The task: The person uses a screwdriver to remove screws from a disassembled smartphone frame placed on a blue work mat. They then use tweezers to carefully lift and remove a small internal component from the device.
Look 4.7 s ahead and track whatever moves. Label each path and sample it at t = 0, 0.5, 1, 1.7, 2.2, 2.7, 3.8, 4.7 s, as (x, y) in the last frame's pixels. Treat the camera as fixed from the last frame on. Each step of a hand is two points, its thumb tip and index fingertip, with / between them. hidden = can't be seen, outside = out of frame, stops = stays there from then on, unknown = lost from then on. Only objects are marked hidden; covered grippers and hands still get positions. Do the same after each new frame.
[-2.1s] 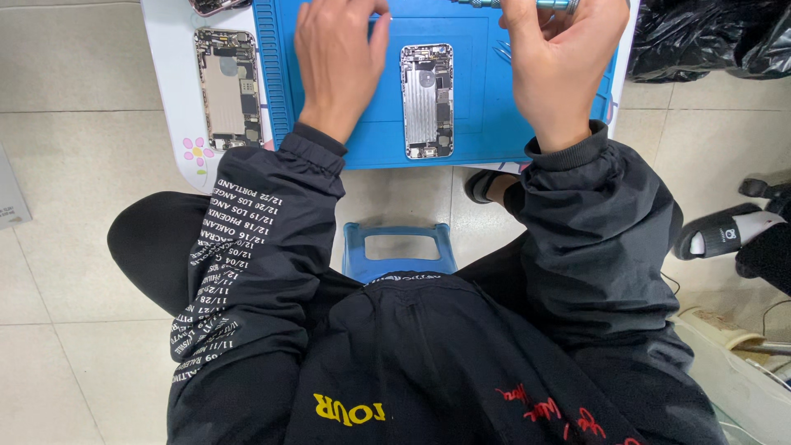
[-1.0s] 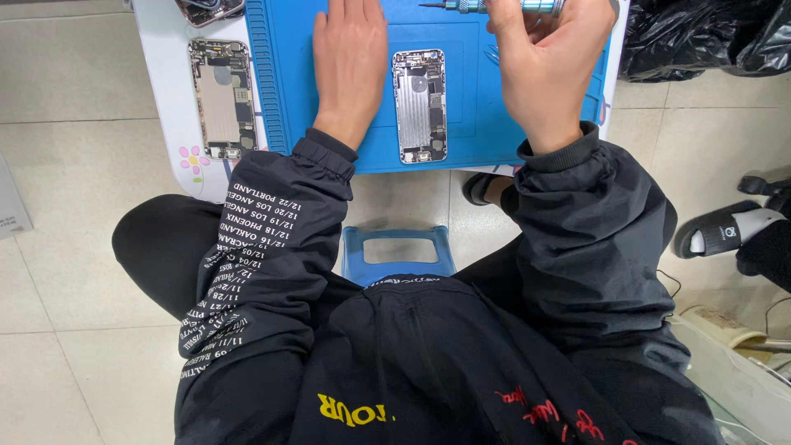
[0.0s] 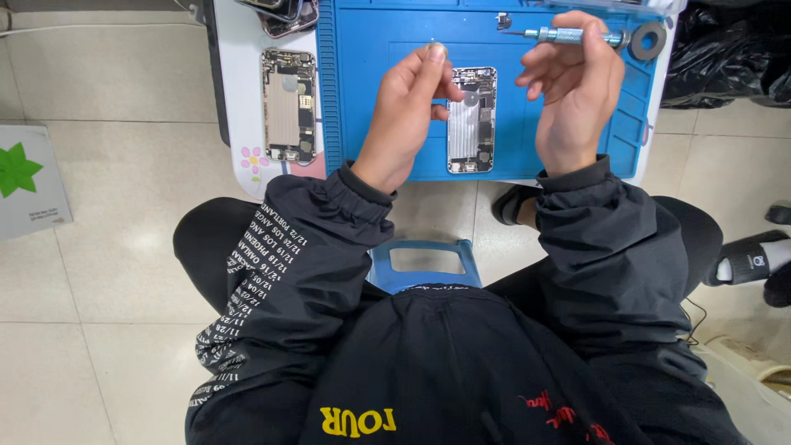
teal precision screwdriver: (569, 36) (557, 52) (556, 55) (555, 54) (556, 52) (526, 60) (504, 63) (498, 51)
left hand: (438, 52)/(449, 82) (462, 65)/(481, 74) (468, 66)/(492, 74) (470, 66)/(491, 73) (462, 62)/(478, 65) (460, 127)/(447, 86) (467, 129)/(456, 73) (480, 136)/(463, 81)
right hand: (592, 37)/(556, 24) (534, 43)/(537, 46) (525, 47)/(530, 51) (521, 48)/(531, 50) (528, 42)/(536, 45) (495, 56)/(504, 61) (478, 61)/(485, 93) (470, 58)/(504, 14)

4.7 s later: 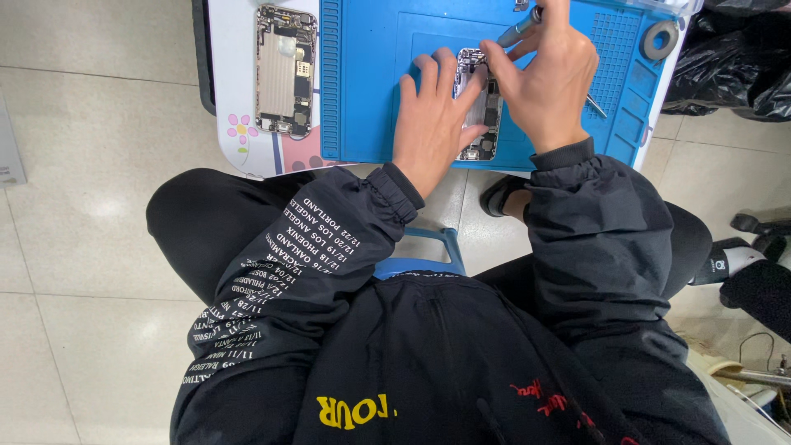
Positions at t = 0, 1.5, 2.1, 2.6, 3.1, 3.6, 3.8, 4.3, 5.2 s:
left hand: (482, 123)/(472, 63) (484, 129)/(480, 61) (481, 130)/(476, 69) (480, 129)/(478, 70) (479, 129)/(480, 68) (481, 129)/(474, 67) (480, 127)/(460, 76) (479, 128)/(460, 55) (477, 128)/(460, 58)
right hand: (483, 38)/outside (499, 15)/(504, 14) (495, 20)/(501, 14) (502, 15)/(502, 20) (494, 16)/(498, 16) (505, 22)/(499, 20) (496, 24)/(502, 23) (491, 26)/(507, 39) (488, 38)/(490, 35)

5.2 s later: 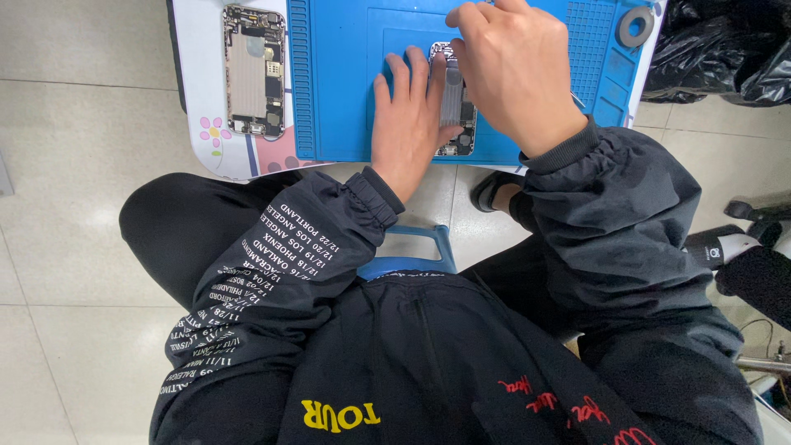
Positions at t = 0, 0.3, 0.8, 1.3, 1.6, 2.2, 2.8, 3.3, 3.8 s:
right hand: (457, 31)/(459, 28) (456, 24)/(477, 42) (461, 32)/(476, 49) (465, 32)/(474, 51) (455, 33)/(459, 14) (455, 26)/(456, 9) (456, 30)/(465, 36) (459, 34)/(460, 23) (459, 26)/(467, 17)

